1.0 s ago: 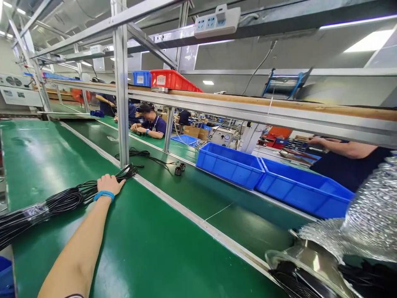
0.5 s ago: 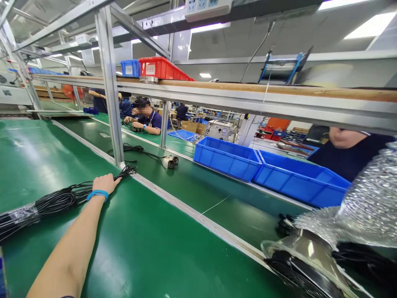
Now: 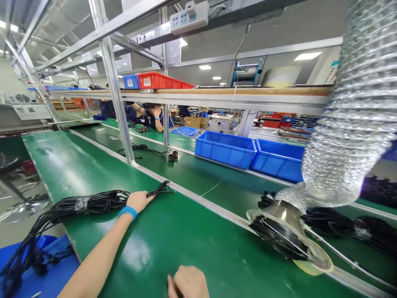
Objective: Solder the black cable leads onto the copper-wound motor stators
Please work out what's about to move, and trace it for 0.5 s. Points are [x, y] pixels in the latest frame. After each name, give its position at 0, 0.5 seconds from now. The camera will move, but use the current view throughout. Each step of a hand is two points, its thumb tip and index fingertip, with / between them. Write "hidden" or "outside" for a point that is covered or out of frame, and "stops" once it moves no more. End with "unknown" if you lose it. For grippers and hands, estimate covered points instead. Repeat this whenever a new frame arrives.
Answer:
black cable bundle: [84, 204] [114, 242]
clear plastic wrap strip: [82, 204] [113, 240]
left hand: [156, 196]/[147, 200] [195, 263]/[193, 258]

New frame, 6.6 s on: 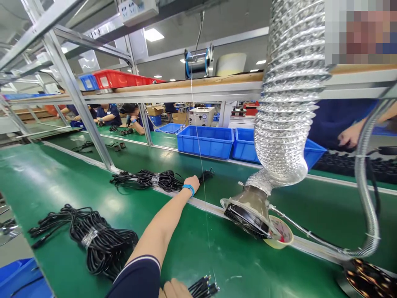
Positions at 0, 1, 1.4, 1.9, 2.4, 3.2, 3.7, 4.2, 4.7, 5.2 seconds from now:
black cable bundle: [94, 238] [101, 248] stops
black cable bundle: [155, 180] [140, 217] [148, 226] [143, 220] [153, 215] [143, 224] [138, 229] [140, 230] stops
clear plastic wrap strip: [156, 180] [138, 215] [137, 214] [137, 213] [149, 211] [136, 222] stops
left hand: [201, 184]/[197, 180] [190, 242]/[190, 228] [152, 203]/[164, 201] [130, 212]/[143, 198] [144, 214]/[139, 204] [141, 235]/[145, 209] [137, 225]/[141, 219] [135, 221]/[136, 225] [139, 209]/[139, 210] [138, 220]/[135, 223]
right hand: [146, 296]/[148, 293] [179, 231]/[182, 224] [165, 250]/[180, 274] [184, 237]/[200, 258] [187, 251]/[202, 269] [196, 247]/[208, 267] [195, 251]/[205, 274] [192, 255]/[207, 277] [186, 267]/[209, 288] [184, 272]/[208, 288]

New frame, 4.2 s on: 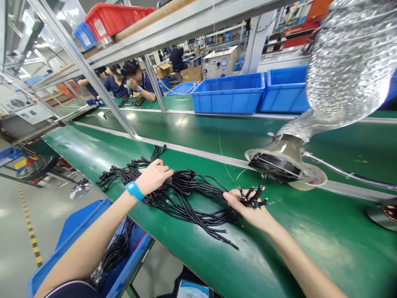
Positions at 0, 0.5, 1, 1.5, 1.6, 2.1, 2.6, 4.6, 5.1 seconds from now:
black cable bundle: [176, 179] [175, 178] [176, 179] [177, 176] [178, 175] [174, 176] [181, 180] hidden [190, 172]
left hand: [170, 174]/[171, 177] [170, 165]/[170, 166] [171, 173]/[169, 176] [174, 172]/[171, 173] [174, 167]/[173, 168] [168, 183]/[171, 169] [174, 184]/[174, 170] unknown
right hand: [224, 192]/[238, 207] [221, 199]/[241, 212] [220, 202]/[241, 212] [218, 206]/[237, 216] [217, 206]/[237, 216] [227, 197]/[242, 212] [216, 206]/[237, 214] unknown

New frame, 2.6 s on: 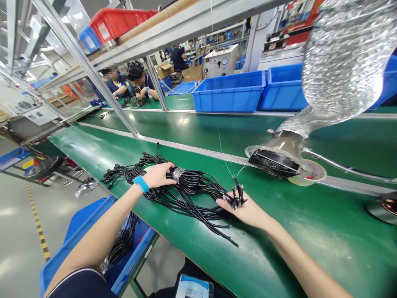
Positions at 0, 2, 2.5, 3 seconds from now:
black cable bundle: [182, 177] hidden [192, 168] [190, 166]
clear plastic wrap strip: [177, 175] hidden hidden [101, 135]

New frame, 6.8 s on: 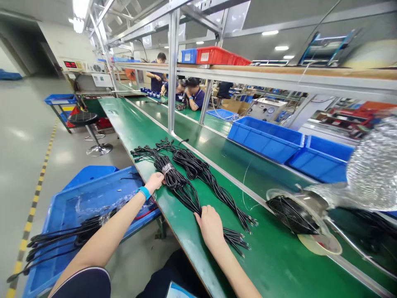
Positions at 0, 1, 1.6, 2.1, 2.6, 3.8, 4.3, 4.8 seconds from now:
black cable bundle: [170, 174] [168, 169] [174, 170] [166, 166] [169, 179] [177, 180] stops
clear plastic wrap strip: [167, 168] [162, 166] [166, 158] [151, 136] [152, 96] [326, 232] [291, 246] [364, 246]
right hand: [198, 212]/[202, 215] [201, 203]/[205, 209] [210, 215]/[210, 215] [214, 212]/[213, 206] [214, 215]/[213, 211] [320, 236]/[306, 244] [280, 223]/[273, 235] [357, 249]/[339, 237]

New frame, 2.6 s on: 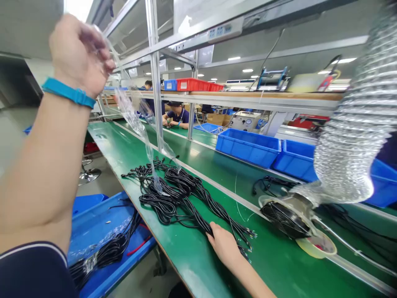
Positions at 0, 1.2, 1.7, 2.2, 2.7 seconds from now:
clear plastic wrap strip: [136, 124] [306, 236] [291, 258] [353, 247] [328, 234]
left hand: [92, 30]/[91, 36] [310, 233]/[280, 225] [263, 236]/[270, 245] [313, 246]/[341, 251] [329, 267]/[338, 261]
right hand: [211, 233]/[209, 229] [301, 239]/[294, 249] [269, 232]/[266, 246] [334, 246]/[318, 237] [324, 231]/[313, 224]

